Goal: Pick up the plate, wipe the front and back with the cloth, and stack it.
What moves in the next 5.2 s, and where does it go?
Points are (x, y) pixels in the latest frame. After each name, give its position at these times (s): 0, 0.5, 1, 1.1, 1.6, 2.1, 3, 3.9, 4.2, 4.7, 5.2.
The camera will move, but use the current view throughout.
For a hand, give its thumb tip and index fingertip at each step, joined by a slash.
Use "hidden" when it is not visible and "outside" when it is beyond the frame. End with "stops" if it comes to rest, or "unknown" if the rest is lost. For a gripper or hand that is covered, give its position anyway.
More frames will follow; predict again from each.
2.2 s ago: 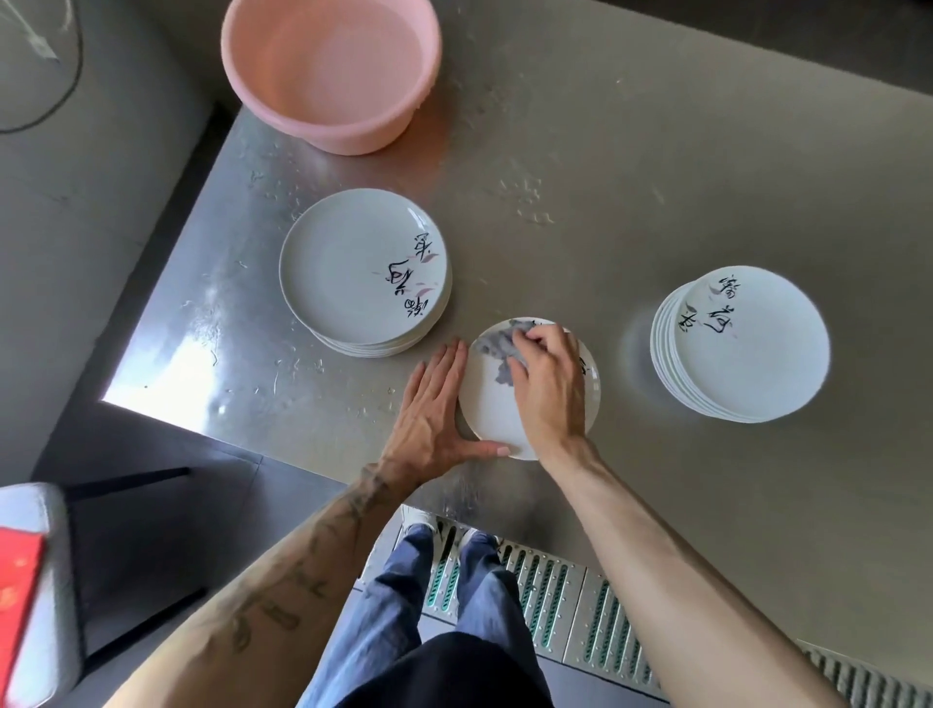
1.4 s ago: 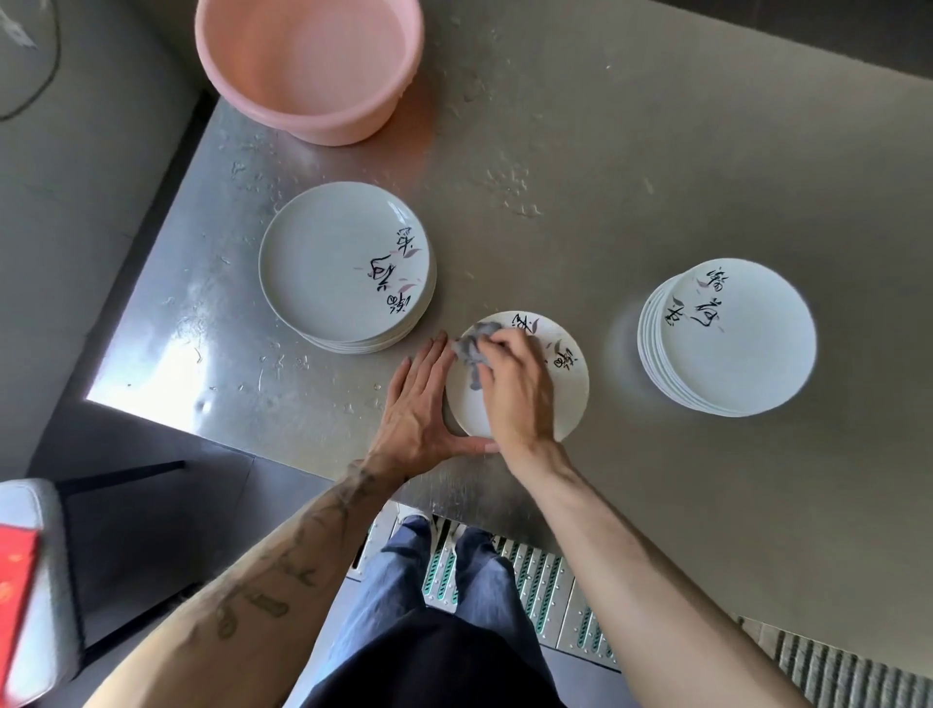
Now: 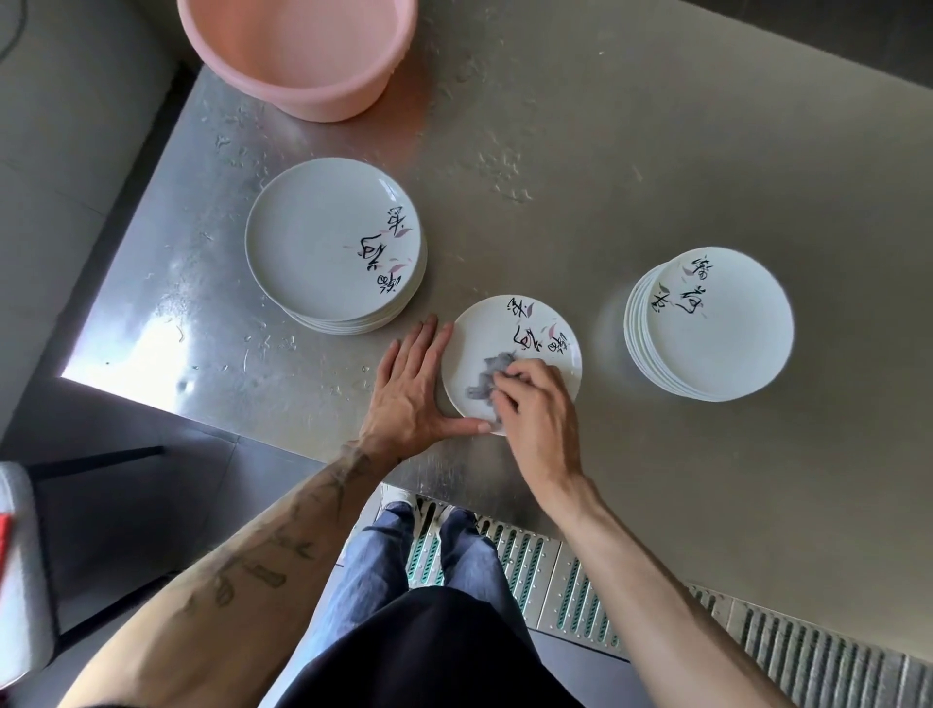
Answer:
gray cloth: (493, 380) (462, 389) (500, 397) (490, 401) (522, 324) (538, 337) (538, 391) (586, 379) (611, 379) (536, 342) (515, 321)
left hand: (492, 424)/(442, 323) (490, 420)/(441, 325) (493, 424)/(445, 322) (494, 427)/(446, 323) (493, 424)/(447, 324) (492, 424)/(448, 322) (495, 423)/(454, 323) (474, 423)/(509, 377) (471, 409)/(516, 378) (519, 370)/(526, 391) (492, 363)/(519, 370)
right hand: (499, 394)/(501, 378) (468, 407)/(469, 392) (509, 412)/(508, 398) (498, 420)/(495, 408) (537, 348)/(528, 339) (564, 358)/(551, 351) (546, 416)/(542, 399) (591, 393)/(598, 376) (614, 382)/(641, 361) (558, 366)/(551, 313) (547, 338)/(533, 286)

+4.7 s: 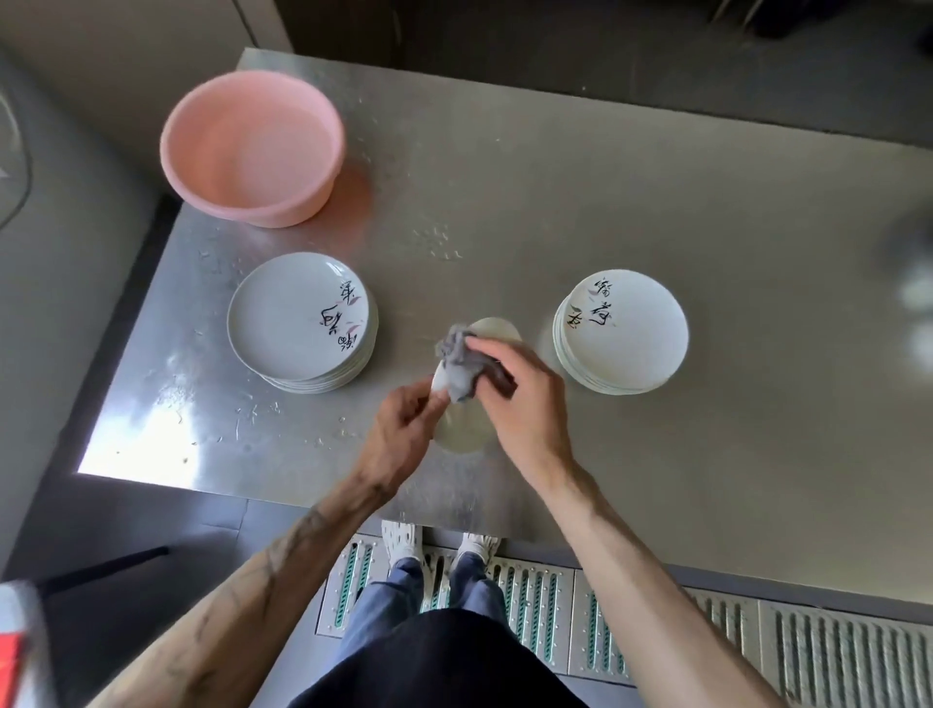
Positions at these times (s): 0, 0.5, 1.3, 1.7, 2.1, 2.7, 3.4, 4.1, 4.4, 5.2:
gray cloth: (464, 363) (441, 350) (433, 341) (440, 340) (427, 335) (434, 336) (457, 345) (420, 374) (452, 380) (486, 293)
white plate with calligraphy: (475, 384) (475, 384) (450, 383) (460, 370) (461, 360) (461, 357) (440, 346) (433, 331) (434, 325) (457, 362)
left hand: (453, 388)/(466, 405) (432, 386)/(457, 389) (401, 381)/(430, 380) (406, 369)/(436, 367) (402, 363)/(434, 361) (407, 367)/(433, 355) (385, 353)/(414, 342) (380, 351)/(412, 340) (379, 347)/(403, 334) (403, 368)/(431, 365)
right hand: (486, 380)/(470, 340) (469, 358)/(448, 321) (472, 354)/(443, 309) (482, 358)/(453, 313) (471, 348)/(440, 303) (466, 355)/(441, 312) (486, 365)/(468, 323) (444, 396)/(432, 361) (476, 406)/(467, 369) (502, 311)/(482, 274)

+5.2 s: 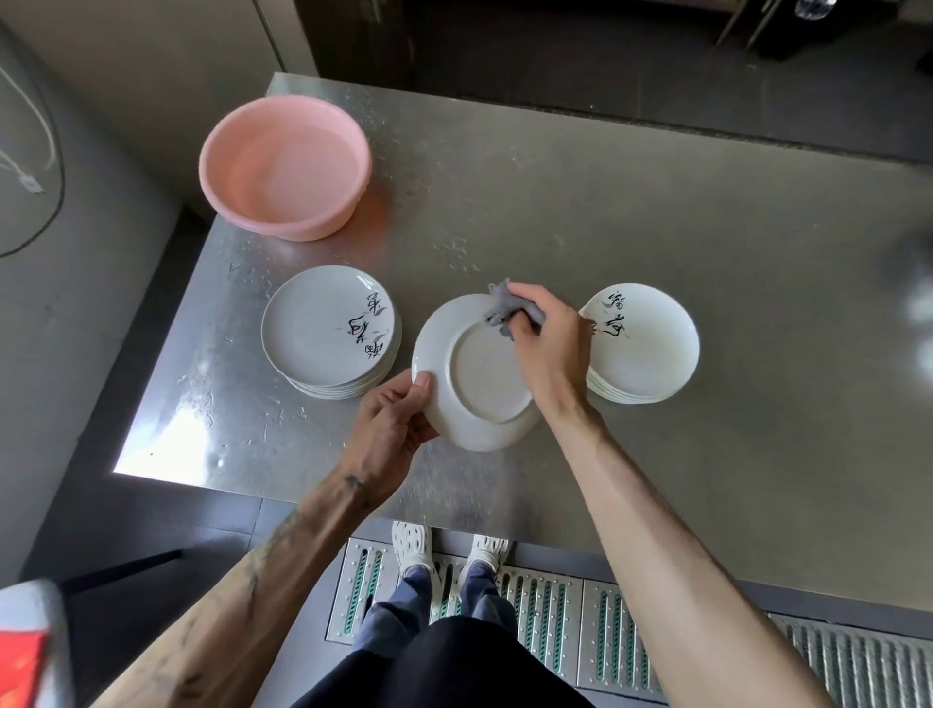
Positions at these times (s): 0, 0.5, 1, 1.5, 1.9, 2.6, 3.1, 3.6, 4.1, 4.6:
gray cloth: (509, 307) (481, 311) (533, 343) (461, 312) (527, 342) (642, 359) (695, 379) (710, 360) (535, 289) (389, 295)
white plate with calligraphy: (481, 371) (483, 377) (486, 380) (481, 380) (480, 359) (572, 319) (633, 336) (639, 340) stops
left hand: (431, 375)/(457, 373) (436, 374)/(462, 378) (439, 382)/(465, 377) (439, 374)/(463, 377) (455, 367)/(457, 395) (537, 374)/(514, 303) (605, 389)/(570, 312) (609, 388)/(576, 317) (410, 321)/(400, 298) (278, 336)/(266, 326)
right hand: (524, 323)/(504, 289) (501, 333)/(482, 296) (547, 361)/(545, 326) (488, 324)/(464, 291) (532, 323)/(535, 327) (635, 342)/(651, 331) (691, 362)/(708, 354) (700, 369)/(718, 360) (528, 303)/(540, 283) (385, 303)/(396, 290)

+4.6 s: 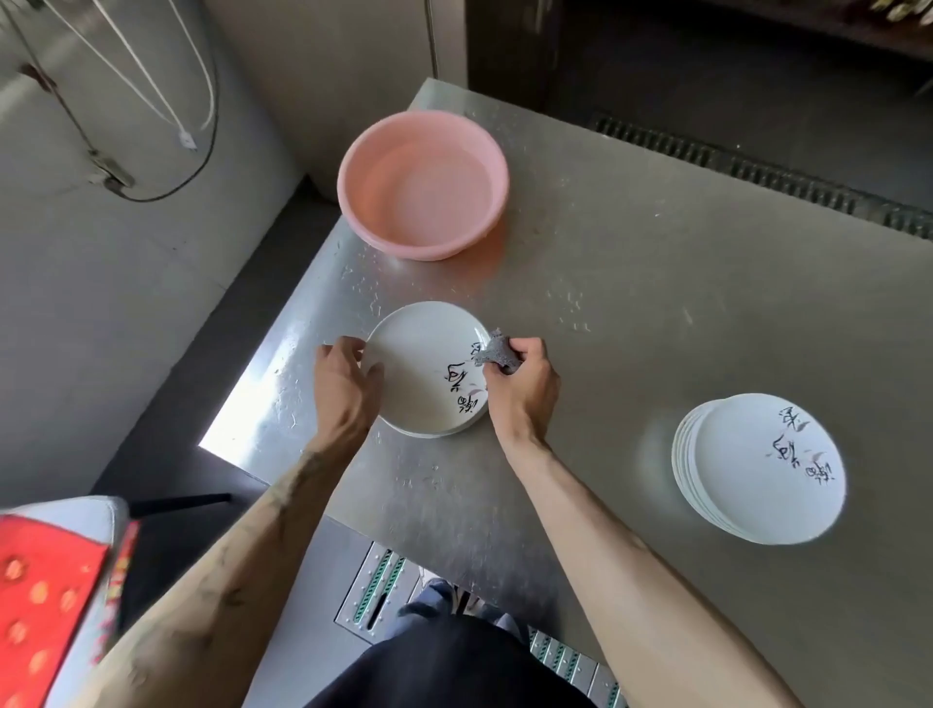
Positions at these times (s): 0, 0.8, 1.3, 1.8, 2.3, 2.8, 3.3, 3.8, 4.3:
gray cloth: (497, 353) (647, 445) (618, 446) (555, 415) (550, 416) (564, 415) (535, 442) (567, 431) (539, 464)
white plate with calligraphy: (427, 366) (567, 452) stops
left hand: (376, 368)/(366, 353) (502, 451)/(511, 430) (531, 467)/(512, 422) (555, 510)/(513, 417) (547, 509)/(508, 417) stops
right hand: (491, 361)/(505, 349) (632, 448)/(643, 443) (611, 465)/(622, 444) (532, 440)/(535, 422) (532, 440)/(532, 428) (543, 435)/(545, 422) (517, 463)/(516, 451) (546, 457)/(544, 444) (523, 488)/(523, 474)

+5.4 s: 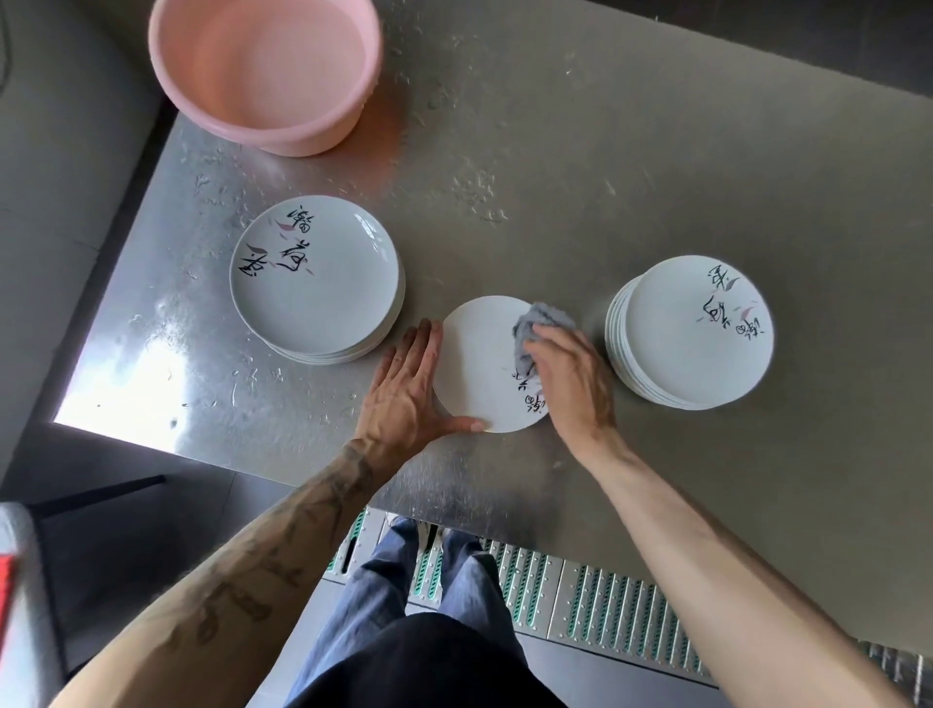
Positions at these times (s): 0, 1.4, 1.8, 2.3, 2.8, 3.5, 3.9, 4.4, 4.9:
gray cloth: (536, 330) (540, 318) (541, 388) (552, 400) (596, 344) (492, 344) (518, 313) (575, 343) (514, 314)
white plate with calligraphy: (499, 363) (499, 363) (499, 363) (500, 371) (515, 362) (492, 388) (496, 381) (490, 365) (491, 363)
left hand: (489, 428)/(432, 323) (486, 429)/(433, 322) (485, 430)/(445, 325) (488, 436)/(491, 373) (511, 393)/(496, 392) (455, 389)/(474, 406) (452, 377)/(474, 397) (430, 367)/(462, 384) (431, 358)/(464, 371)
right hand: (541, 363)/(527, 354) (537, 349)/(524, 342) (534, 415)/(533, 395) (548, 416)/(551, 397) (596, 340)/(614, 313) (500, 366)/(495, 328) (531, 324)/(524, 287) (583, 350)/(583, 319) (530, 339)/(523, 304)

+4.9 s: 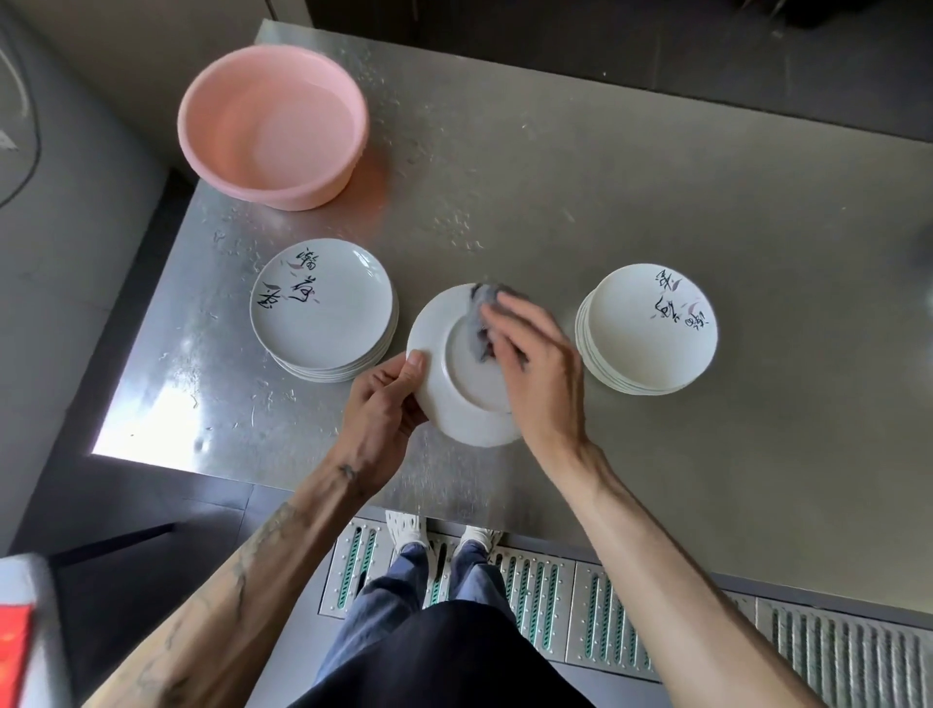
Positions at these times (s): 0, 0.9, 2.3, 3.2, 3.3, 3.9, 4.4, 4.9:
gray cloth: (488, 315) (462, 323) (474, 348) (498, 343) (516, 339) (453, 295) (592, 332) (689, 343)
white plate with calligraphy: (477, 365) (468, 341) (457, 321) (452, 311) (455, 319) (473, 363) (512, 335) (611, 317)
left hand: (424, 356)/(452, 366) (409, 345)/(438, 344) (409, 334)/(436, 329) (398, 328)/(424, 321) (399, 334)/(426, 328) (442, 349)/(453, 374) (504, 369)/(512, 350) (583, 373)/(542, 293)
right hand: (504, 335)/(495, 306) (459, 352)/(452, 324) (460, 381)/(460, 340) (503, 368)/(509, 332) (527, 353)/(531, 319) (472, 298)/(454, 268) (576, 317)/(578, 301) (679, 346)/(703, 320)

